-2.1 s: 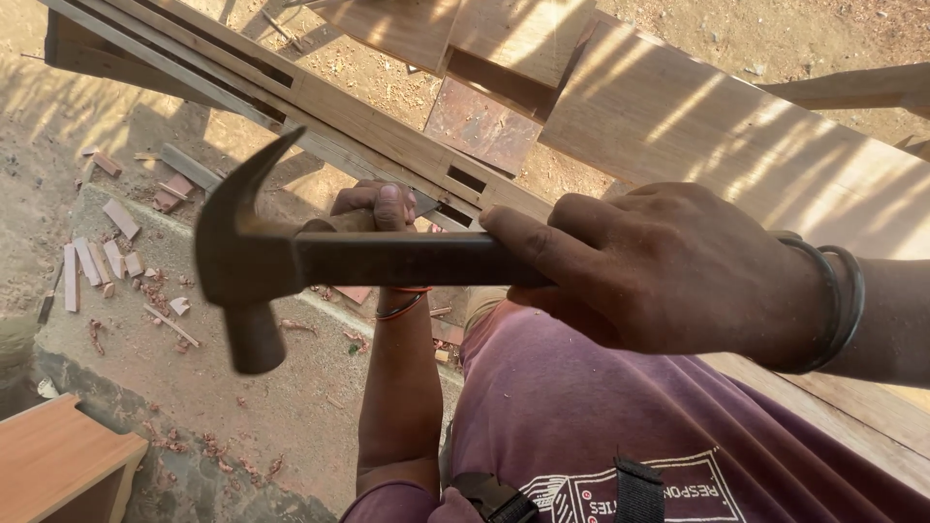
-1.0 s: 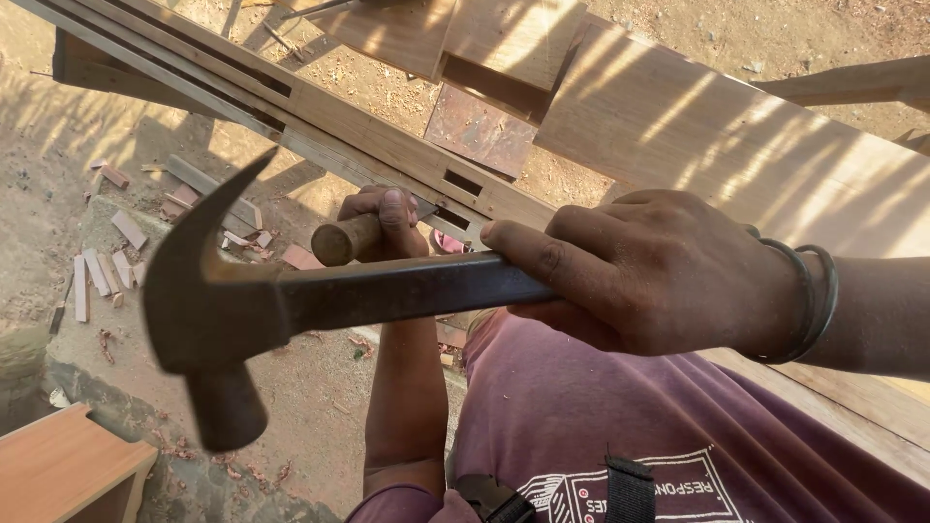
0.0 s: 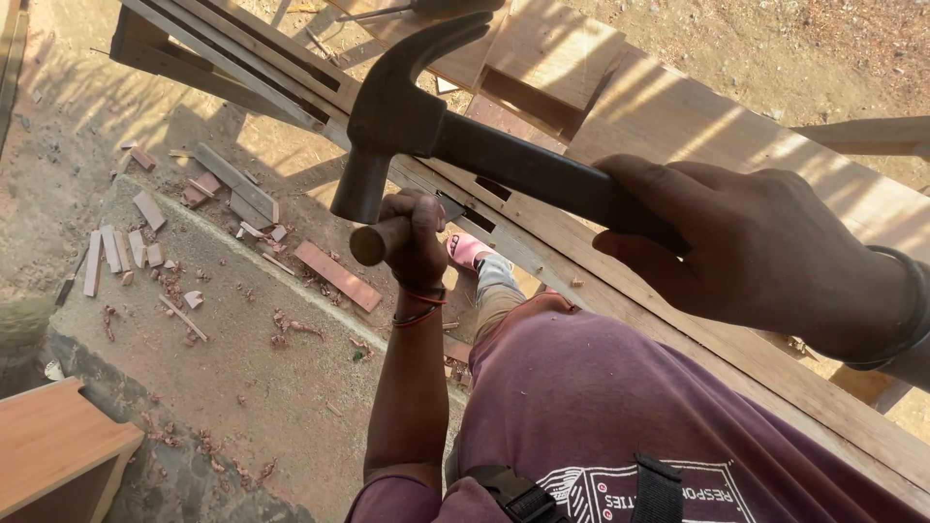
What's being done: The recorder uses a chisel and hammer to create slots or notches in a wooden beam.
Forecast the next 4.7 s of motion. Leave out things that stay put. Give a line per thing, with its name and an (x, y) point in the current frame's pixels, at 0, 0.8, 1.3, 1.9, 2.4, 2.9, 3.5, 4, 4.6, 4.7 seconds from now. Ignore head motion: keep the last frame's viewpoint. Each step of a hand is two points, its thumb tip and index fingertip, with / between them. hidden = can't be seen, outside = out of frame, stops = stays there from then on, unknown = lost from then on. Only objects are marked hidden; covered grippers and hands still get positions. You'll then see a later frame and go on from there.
claw hammer with black handle: (516, 164) (513, 171) (466, 213) (457, 231) (444, 240) (462, 234) (463, 242) (493, 217) (496, 172) (487, 183)
chisel with wooden handle: (407, 228) (397, 222) (384, 234) (412, 204) (398, 211) (398, 203) (421, 212) (417, 229) (395, 227) (396, 224)
left hand: (422, 198)/(420, 214) (420, 187)/(416, 203) (416, 203)/(402, 185) (423, 183)/(416, 196) (424, 179)/(414, 189) (425, 181)/(419, 192) (443, 194)/(437, 207) (440, 199)/(435, 200) (416, 196)/(411, 209) (415, 194)/(412, 210)
right hand: (609, 261)/(598, 184) (604, 271)/(599, 182) (579, 293)/(560, 206) (566, 310)/(536, 209) (562, 307)/(542, 221) (554, 296)/(531, 217) (563, 298)/(534, 225) (570, 278)/(554, 209) (584, 263)/(575, 178) (578, 272)/(570, 184)

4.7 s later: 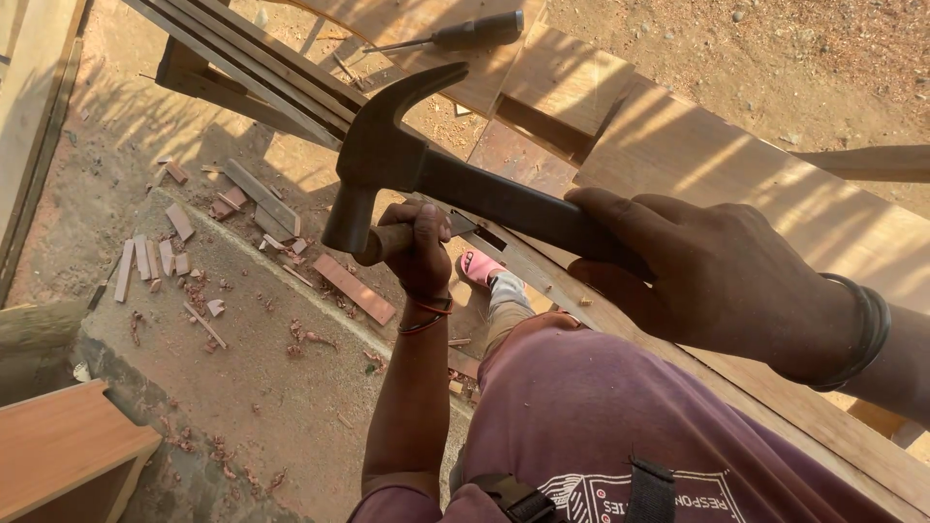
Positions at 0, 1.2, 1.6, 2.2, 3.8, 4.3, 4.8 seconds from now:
claw hammer with black handle: (497, 198) (451, 269) (456, 268) (484, 256) hidden hidden (695, 329)
chisel with wooden handle: (410, 235) (419, 234) (422, 236) (431, 227) (654, 167) (403, 202) (328, 290)
left hand: (429, 207)/(426, 222) (438, 207)/(433, 221) (441, 205)/(434, 219) (446, 204)/(438, 215) (647, 167)/(657, 143) (433, 183)/(422, 184) (340, 267)/(346, 270)
right hand: (585, 285)/(578, 200) (556, 323)/(535, 246) (558, 314)/(542, 253) (563, 304)/(551, 251) unknown

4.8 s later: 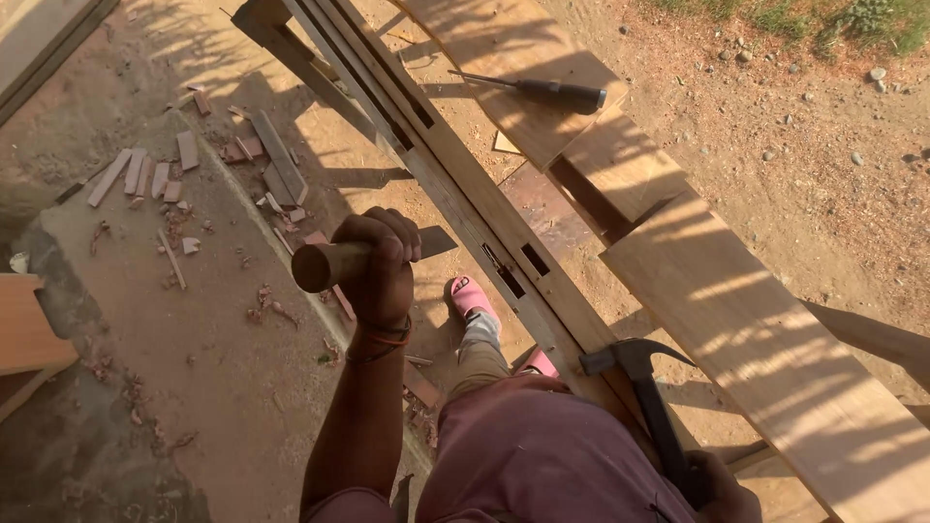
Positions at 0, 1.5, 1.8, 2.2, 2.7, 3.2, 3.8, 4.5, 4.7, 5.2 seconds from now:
claw hammer with black handle: (654, 411) (648, 407) (647, 407) (645, 407) (645, 409) (662, 335) (485, 230) (470, 240) (470, 240) (462, 234)
chisel with wooden handle: (371, 256) (424, 254) (425, 254) (427, 254) (427, 254) (440, 239) hidden hidden hidden hidden
left hand: (393, 239)/(391, 243) (457, 243)/(446, 250) (460, 243)/(449, 251) (461, 244)/(450, 252) (462, 243)/(450, 251) (471, 225)/(462, 228) (455, 203)/(437, 184) (463, 204)/(452, 208) (464, 205)/(453, 208) (465, 211)/(450, 205)
right hand: (669, 486)/(686, 463) (653, 471)/(674, 449) (652, 472)/(674, 451) (653, 472)/(676, 451) (652, 473)/(675, 451) (670, 398)/(696, 381) (546, 322)/(545, 235) (531, 324)/(518, 239) (538, 325)/(518, 244) (534, 321)/(508, 245)

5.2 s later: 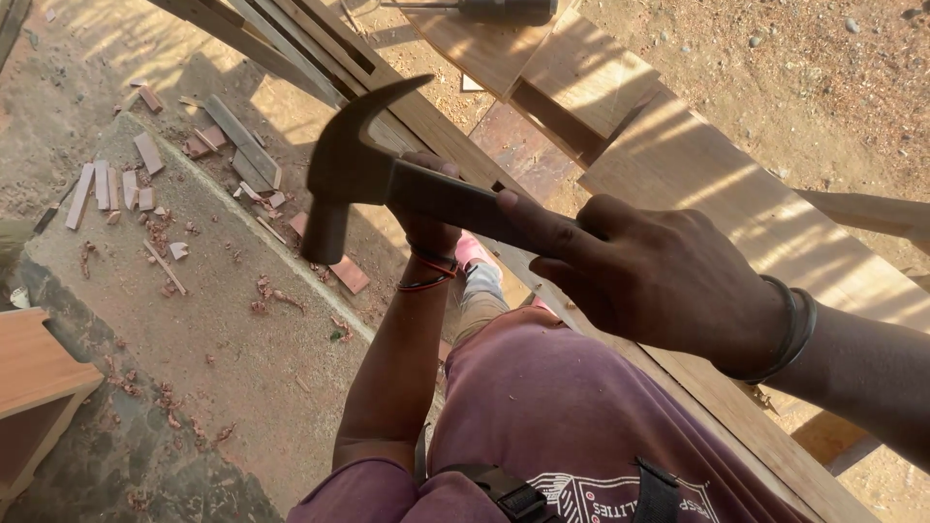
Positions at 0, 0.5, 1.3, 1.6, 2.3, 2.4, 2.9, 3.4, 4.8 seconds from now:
claw hammer with black handle: (459, 205) (443, 218) (575, 272) (616, 301) (598, 294) (599, 292) (596, 295) (595, 293) (609, 279)
chisel with wooden handle: hidden hidden (434, 214) (435, 215) (442, 211) (442, 208) (435, 204) (433, 203) (450, 145)
left hand: (456, 179)/(439, 175) (448, 171)/(439, 177) (459, 203)/(447, 199) (481, 223)/(469, 219) (480, 234)/(452, 206) (480, 230)/(454, 205) (466, 195)/(439, 170) (461, 197)/(456, 189) (480, 155)/(476, 137)
right hand: (551, 282)/(511, 207) (546, 281)/(504, 218) (617, 329)/(615, 275) (645, 350)/(654, 320) (632, 345)/(644, 317) (634, 346)/(643, 317) (628, 347)/(640, 320) (628, 346)/(639, 316) (637, 336)/(651, 308)

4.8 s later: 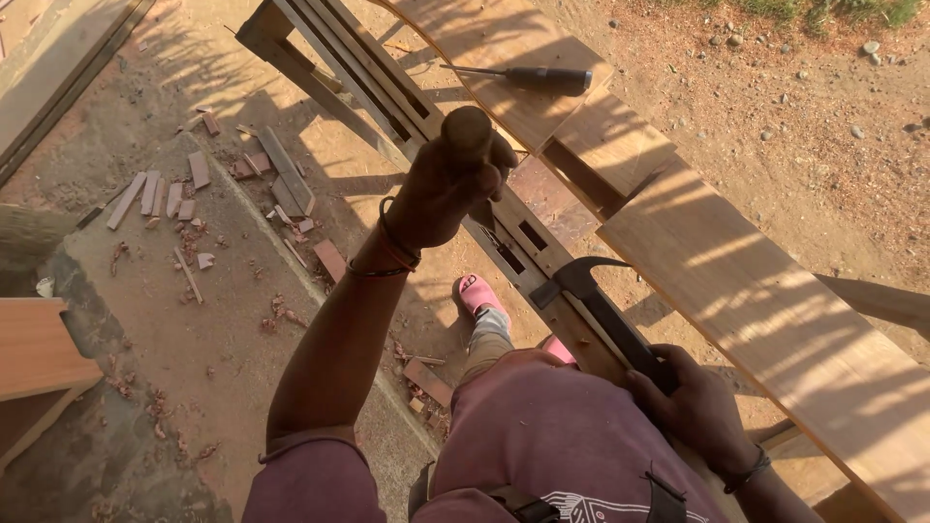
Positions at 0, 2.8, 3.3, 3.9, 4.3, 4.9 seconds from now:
claw hammer with black handle: (612, 321) hidden (629, 330) (644, 336) (659, 336) (620, 356)
chisel with wooden handle: (472, 167) (457, 243) (449, 245) (456, 250) (460, 248) (451, 228)
left hand: (497, 179)/(497, 164) (510, 248)/(483, 218) (502, 248)/(477, 219) (508, 251)/(484, 224) (511, 254)/(488, 225) (486, 239)/(471, 228)

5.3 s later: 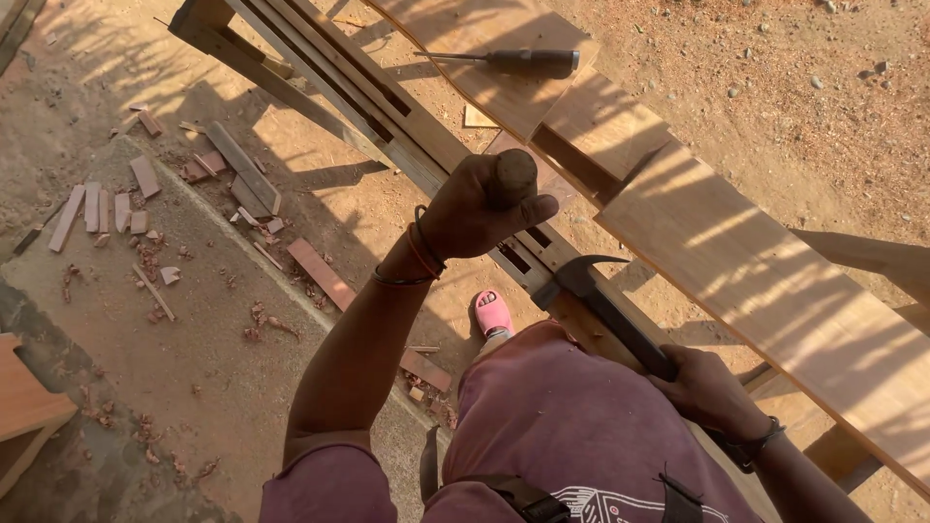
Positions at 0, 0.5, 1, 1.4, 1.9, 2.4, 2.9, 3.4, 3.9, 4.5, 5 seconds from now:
claw hammer with black handle: (620, 323) (619, 320) (618, 320) (618, 318) (616, 318) (676, 259) (571, 235) (557, 251) (546, 239) (549, 247) (753, 359)
chisel with wooden handle: (504, 195) (519, 213) (514, 213) (509, 214) (509, 215) (499, 212) (482, 226) hidden hidden hidden (481, 226)
left hand: (552, 204)/(517, 208) (560, 227)/(527, 229) (555, 224)/(526, 228) (550, 225)/(526, 230) (549, 228)/(527, 231) (543, 227)/(520, 232) (529, 222)/(528, 189) (520, 230)/(516, 204) (509, 228)/(501, 229) (504, 218)/(504, 229) (518, 221)/(508, 227)
right hand: (642, 378)/(654, 369) (642, 376)/(657, 369) (644, 377)/(659, 371) (642, 376)/(658, 369) (646, 376)/(661, 370) (680, 332)/(706, 328) (625, 324)/(662, 292) (623, 328)/(656, 304) (620, 313)/(650, 295) (614, 313)/(638, 304) (733, 408)/(757, 422)

